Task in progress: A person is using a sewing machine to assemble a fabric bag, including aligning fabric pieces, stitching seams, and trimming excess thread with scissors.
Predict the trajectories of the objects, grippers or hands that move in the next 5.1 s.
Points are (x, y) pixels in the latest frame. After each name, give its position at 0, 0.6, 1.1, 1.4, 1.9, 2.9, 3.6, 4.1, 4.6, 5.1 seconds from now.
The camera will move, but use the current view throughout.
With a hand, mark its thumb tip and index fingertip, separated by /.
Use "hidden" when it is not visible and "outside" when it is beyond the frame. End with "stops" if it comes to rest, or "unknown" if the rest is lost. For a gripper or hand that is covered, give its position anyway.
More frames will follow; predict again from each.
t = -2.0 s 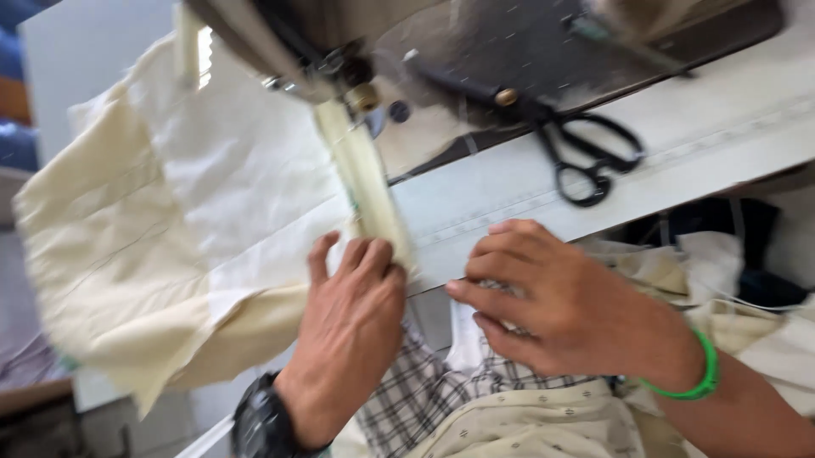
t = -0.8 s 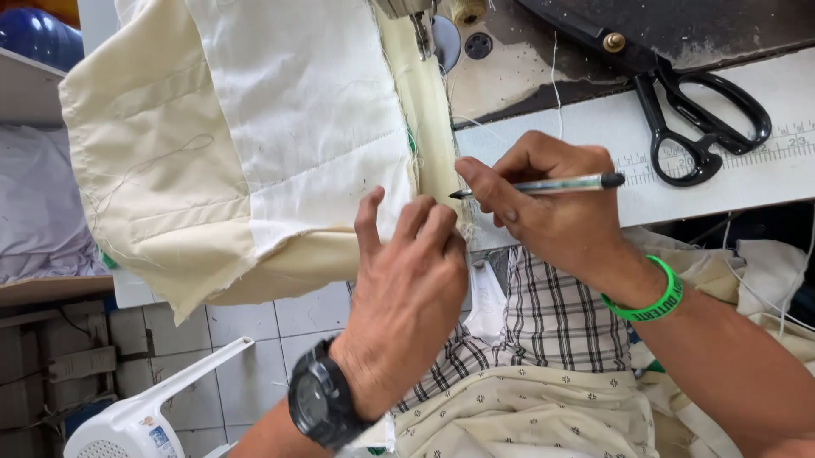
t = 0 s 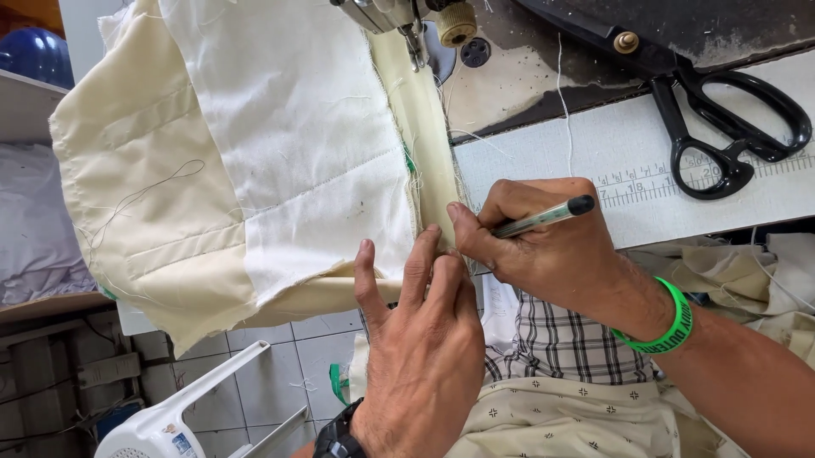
cream and white fabric bag: (252, 159) (277, 155) (289, 160) (288, 162) (283, 164) (261, 175) (237, 180) (232, 166) (233, 169) (226, 165)
pen with black end: (532, 221) (568, 189) (527, 183) (511, 189) (503, 212) (780, 129) outside stops
left hand: (447, 313)/(460, 280) (436, 245)/(434, 265) (449, 263)/(450, 264) (461, 279)/(461, 271) (446, 318)/(462, 273) (439, 299)/(458, 267) (433, 310)/(453, 269) (443, 286)/(457, 273) (445, 289)/(459, 265) (455, 201)/(448, 160)
right hand: (452, 211)/(495, 241) (476, 179)/(507, 221) (447, 191)/(491, 224) (446, 192)/(501, 224) (449, 206)/(495, 232) (602, 143)/(616, 182) (602, 201)/(607, 157) (471, 295)/(475, 267) (471, 298)/(470, 269) (446, 303)/(479, 279)

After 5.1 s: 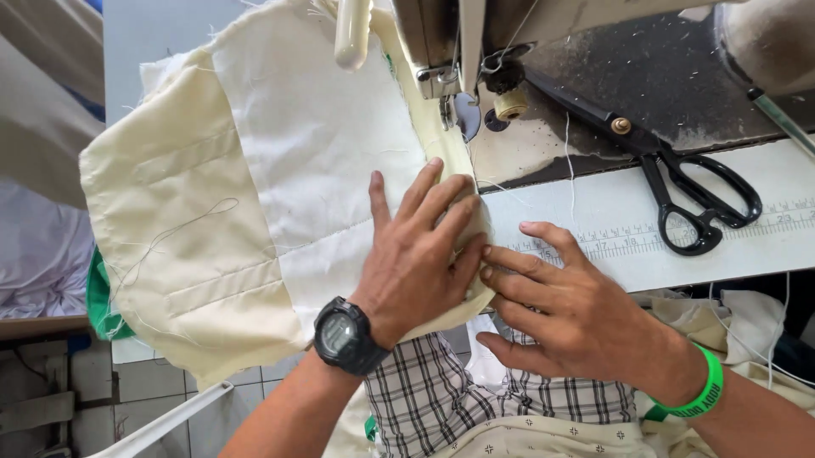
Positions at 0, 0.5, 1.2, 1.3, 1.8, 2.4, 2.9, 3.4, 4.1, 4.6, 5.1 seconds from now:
cream and white fabric bag: (278, 197) (273, 185) (270, 170) (269, 167) (265, 143) (265, 122) (260, 127) (262, 120) (281, 118) (277, 118) (271, 121)
left hand: (477, 245)/(472, 209) (461, 234)/(455, 195) (455, 219)/(449, 194) (452, 213)/(446, 188) (446, 178)/(441, 152) (442, 147)/(435, 127) (445, 176)/(439, 151) (419, 209)/(423, 198) (445, 214)/(451, 195) (437, 208)/(456, 193) (441, 205)/(453, 182)
right hand: (470, 336)/(500, 316) (458, 332)/(488, 309) (449, 324)/(480, 294) (447, 318)/(477, 287) (440, 281)/(471, 249) (442, 253)/(473, 223) (462, 246)/(465, 194) (467, 242)/(465, 195) (470, 239)/(471, 202) stops

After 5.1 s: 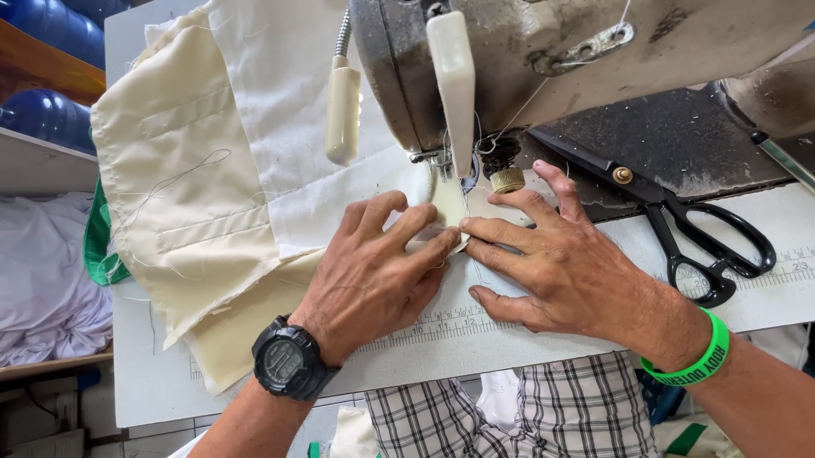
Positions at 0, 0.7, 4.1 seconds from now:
cream and white fabric bag: (264, 184) (266, 174) (241, 143)
left hand: (440, 258)/(451, 235) (450, 255)/(448, 242) (429, 192)/(425, 196)
right hand: (469, 289)/(473, 249) (466, 284)/(466, 237) (751, 243)/(725, 160)

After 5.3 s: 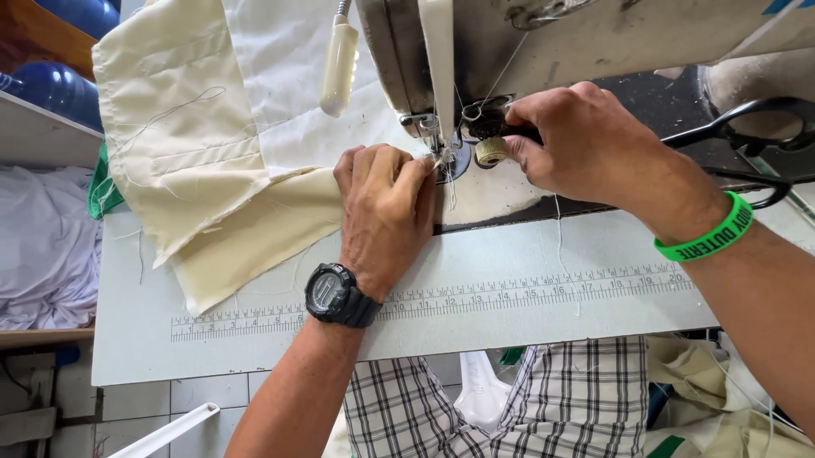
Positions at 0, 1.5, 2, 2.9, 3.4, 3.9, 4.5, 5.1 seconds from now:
cream and white fabric bag: (257, 127) (274, 120) (271, 118) (286, 135) (304, 141) (281, 132) (282, 136) (288, 138)
large black scissors: (662, 150) (622, 137) (615, 134) (623, 139) (625, 133) (624, 137) stops
left hand: (434, 171)/(426, 170) (443, 172)/(441, 165) (431, 176)/(443, 165) (453, 176)/(450, 171) (457, 177)/(460, 170) (447, 178)/(456, 170) (447, 177)/(456, 169) (439, 168)/(440, 164)
right hand: (508, 146)/(517, 141) (504, 161)/(523, 159) (486, 170)/(523, 160) (479, 173)/(498, 171) (468, 165)/(494, 156) (475, 153)/(491, 157) (471, 148)/(485, 141) (471, 159)/(488, 142)

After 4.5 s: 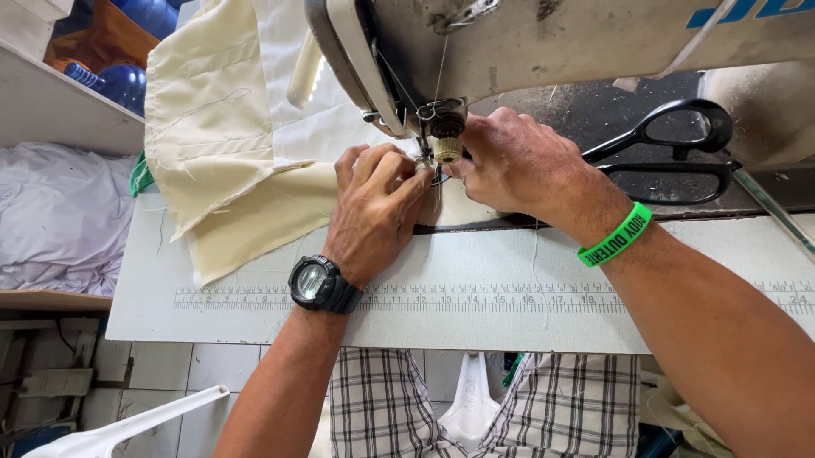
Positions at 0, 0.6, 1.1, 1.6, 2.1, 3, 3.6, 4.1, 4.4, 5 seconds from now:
cream and white fabric bag: (270, 130) (275, 132) (274, 131) (277, 130) (278, 132) (292, 135) (277, 140) (253, 117) (237, 193) (288, 298)
large black scissors: (588, 158) (595, 157) (602, 161) (598, 159) (592, 152) (596, 153) (586, 166) (611, 173) (606, 159) (606, 159)
left hand: (423, 180)/(432, 173) (417, 171)/(418, 167) (423, 176)/(428, 171) (424, 177)/(435, 171) (421, 180)/(439, 173) (429, 178)/(440, 170) (423, 182)/(435, 178) (354, 207)/(326, 129) (322, 296)/(255, 237) (389, 259)/(382, 245)
right hand: (444, 153)/(461, 148) (449, 165)/(470, 150) (453, 165)/(472, 153) (452, 166)/(469, 151) (453, 157)/(465, 159) (453, 173)/(466, 142) (455, 153)/(448, 148) (520, 131)/(495, 95) (561, 138)/(515, 97) (485, 413)/(502, 398)

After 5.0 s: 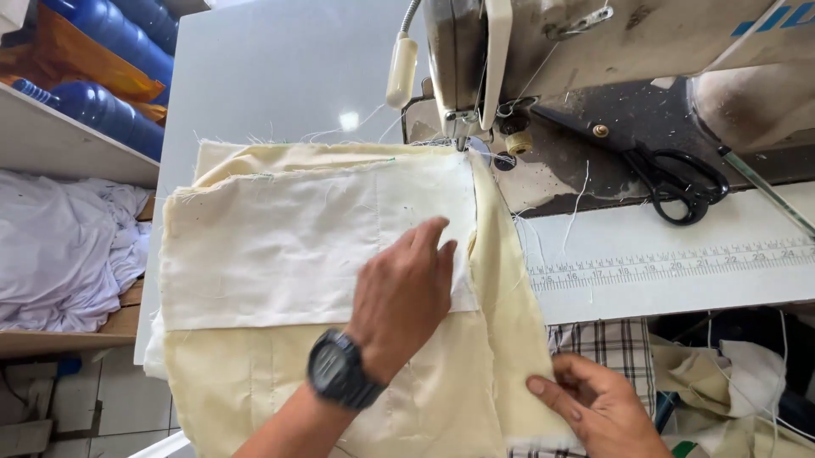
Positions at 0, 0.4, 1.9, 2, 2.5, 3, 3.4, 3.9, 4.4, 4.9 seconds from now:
cream and white fabric bag: (344, 299) (353, 293) (359, 327) (364, 327) (379, 320) (391, 315) (395, 326) (373, 312) (364, 308) (349, 315)
left hand: (454, 249)/(444, 237) (457, 241)/(443, 244) (440, 188)/(450, 170) (448, 198)/(456, 177) (469, 216)/(466, 183) (446, 240)/(409, 262) (477, 214)/(444, 229) (496, 252)/(479, 254) (490, 256)/(461, 288) (456, 203)/(459, 183)
right hand: (539, 387)/(548, 373) (558, 402)/(586, 418) (489, 414)/(503, 426) (509, 412)/(542, 432) (530, 416)/(543, 430) (465, 417)/(440, 389) (468, 328)/(468, 278) (462, 326)/(451, 300) (508, 223)/(499, 198) (474, 231)/(468, 189)

